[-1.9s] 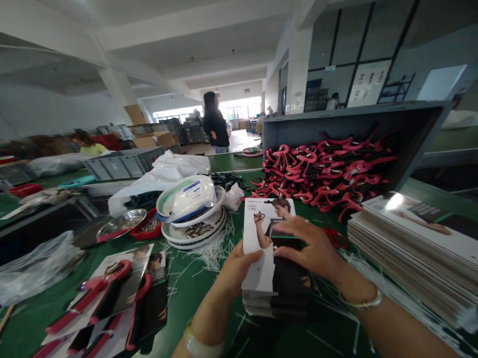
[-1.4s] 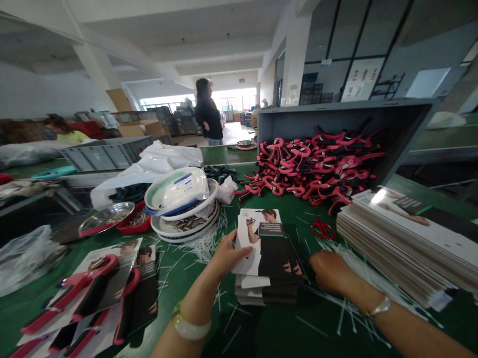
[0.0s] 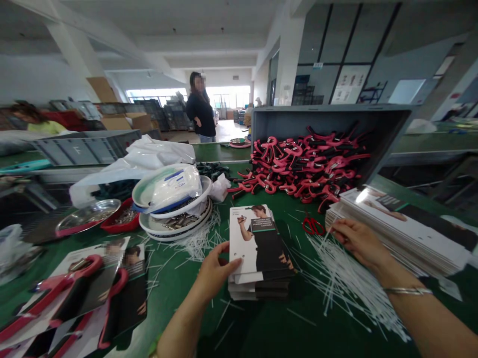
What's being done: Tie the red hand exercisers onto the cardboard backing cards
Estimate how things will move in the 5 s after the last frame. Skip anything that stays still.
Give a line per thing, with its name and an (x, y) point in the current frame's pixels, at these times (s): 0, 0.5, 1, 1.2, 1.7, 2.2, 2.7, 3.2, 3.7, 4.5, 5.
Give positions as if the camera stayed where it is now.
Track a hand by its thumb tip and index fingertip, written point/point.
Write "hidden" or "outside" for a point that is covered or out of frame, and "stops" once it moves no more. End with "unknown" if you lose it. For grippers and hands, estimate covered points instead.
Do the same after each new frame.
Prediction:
printed cardboard backing card: (254, 237) (252, 236) (250, 238) (248, 237) (252, 230) (255, 226) (264, 219) (260, 220) (257, 220) (249, 232) (259, 241)
white zip tie: (326, 236) (274, 239) (255, 256) (252, 254) (251, 246) (254, 246) (269, 235) (272, 235) (269, 237) (241, 247) (254, 254)
white zip tie: (256, 235) (252, 237) (253, 240) (256, 238) (261, 227) (272, 227) hidden hidden hidden (254, 234) (264, 231)
right hand: (329, 224)/(329, 231) (280, 244)/(279, 247) (276, 252)/(273, 262) (266, 255)/(262, 261) (266, 249)/(255, 246) (268, 250)/(262, 236) (282, 234)/(276, 229) (279, 238)/(273, 231) (277, 241)/(270, 232) (257, 266)/(246, 255) (303, 193)/(306, 188)

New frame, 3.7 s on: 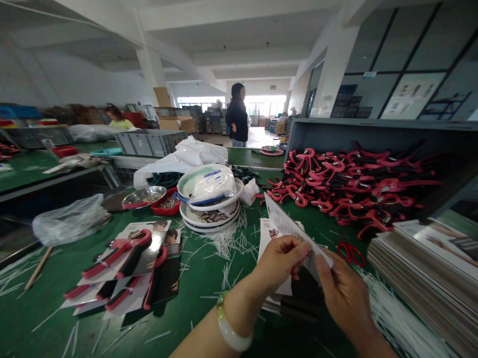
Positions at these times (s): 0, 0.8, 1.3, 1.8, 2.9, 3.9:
printed cardboard backing card: (296, 232) (285, 241) (293, 252) (290, 253) (287, 254) (293, 256)
red hand exerciser: hidden hidden hidden (334, 194) (286, 243) (293, 250)
white zip tie: (311, 252) (274, 255) (287, 265) (287, 265) hidden hidden
white zip tie: hidden (288, 245) (298, 245) (298, 245) hidden (294, 237)
left hand: (311, 241)/(305, 253) (267, 249)/(269, 254) (269, 255)/(266, 253) (270, 262)/(270, 249) (267, 261)/(262, 238) (293, 233)/(296, 235)
right hand: (318, 258)/(308, 247) (289, 279)/(278, 265) (343, 213)/(346, 209) (357, 189)/(344, 196) (279, 269)/(283, 267) (294, 247)/(291, 250)

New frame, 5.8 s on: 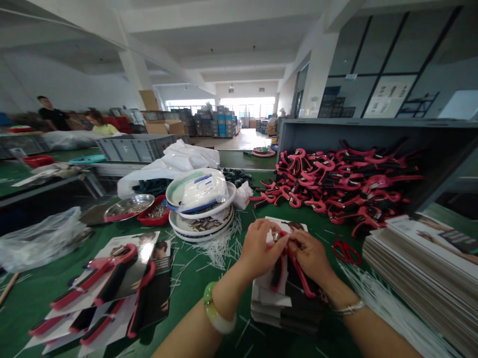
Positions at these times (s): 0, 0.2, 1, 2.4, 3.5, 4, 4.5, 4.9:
red hand exerciser: (288, 257) (287, 252) (284, 253) (280, 251) (280, 252) (279, 251) (280, 251) (283, 252)
white zip tie: (287, 236) (284, 238) (286, 248) hidden hidden hidden hidden hidden
left hand: (287, 246)/(287, 236) (284, 256)/(283, 240) (284, 249)/(285, 242) (268, 262)/(274, 260) (268, 263)/(275, 261) (270, 266)/(276, 260) (276, 264)/(277, 262) (271, 266)/(275, 261)
right hand: (287, 237)/(284, 241) (289, 242)/(284, 244) (292, 263)/(290, 268) (283, 264)/(277, 247) (274, 267)/(269, 250) (271, 270)/(271, 255) (276, 266)/(279, 266) (298, 253)/(294, 255)

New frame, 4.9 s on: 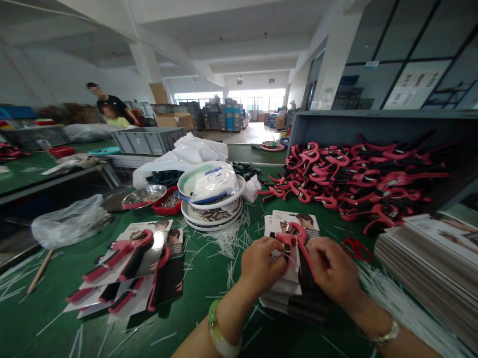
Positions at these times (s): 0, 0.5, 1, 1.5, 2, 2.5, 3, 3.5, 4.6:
white zip tie: (288, 258) (282, 255) (283, 253) (276, 246) (276, 243) (287, 248) (288, 253) (290, 257) hidden
left hand: (281, 258)/(284, 253) (287, 263)/(288, 251) (276, 256)/(273, 252) (274, 250)/(275, 241) (274, 248)/(272, 243) (285, 255)/(289, 251) (284, 257)/(289, 254) (279, 252)/(284, 251) (284, 254)/(273, 254)
right hand: (309, 246)/(305, 248) (291, 255)/(282, 258) (297, 256)/(291, 259) (289, 250)/(281, 253) (285, 236)/(284, 242) (298, 256)/(290, 261) (299, 255)/(295, 259) (303, 261)/(298, 264) (329, 244)/(324, 249)

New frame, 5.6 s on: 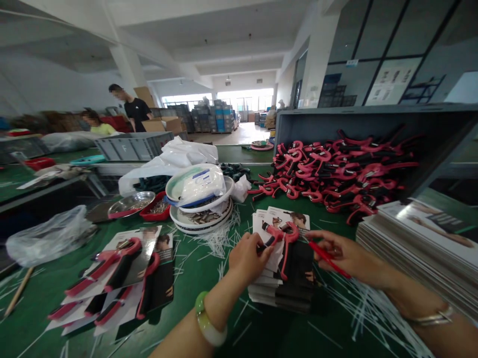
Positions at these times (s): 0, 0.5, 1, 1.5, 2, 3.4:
red scissors: (323, 255) (310, 237) (324, 255) (314, 265) (323, 259) (300, 250)
left hand: (270, 247)/(261, 248) (281, 253)/(279, 248) (279, 246)/(279, 243) (277, 242)/(277, 244) (275, 241)/(276, 242) (271, 229)/(272, 233)
right hand: (315, 260)/(304, 241) (310, 236)/(303, 241) (305, 253)/(318, 253) (303, 259)/(308, 259) (315, 253)/(314, 259) (307, 248)/(301, 247)

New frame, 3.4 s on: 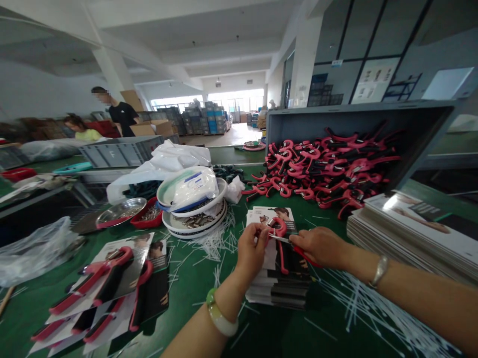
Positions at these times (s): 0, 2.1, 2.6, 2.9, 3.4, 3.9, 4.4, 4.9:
printed cardboard backing card: (276, 246) hidden (108, 272) stops
printed cardboard backing card: hidden (273, 246) (273, 244) (269, 242) (273, 243) (267, 243) (266, 245) (262, 250)
red hand exerciser: (275, 237) hidden (103, 274) stops
red scissors: (295, 248) (329, 235) stops
white zip tie: hidden hidden (321, 247) (326, 243) (294, 258) (296, 248) (291, 252) (289, 260)
right hand: (301, 245)/(295, 244) (314, 264)/(314, 266) (327, 262)/(330, 266) (338, 260)/(339, 259) (314, 284)/(312, 278) (345, 263)/(319, 255) (346, 253)/(315, 248) (344, 263)/(321, 268)

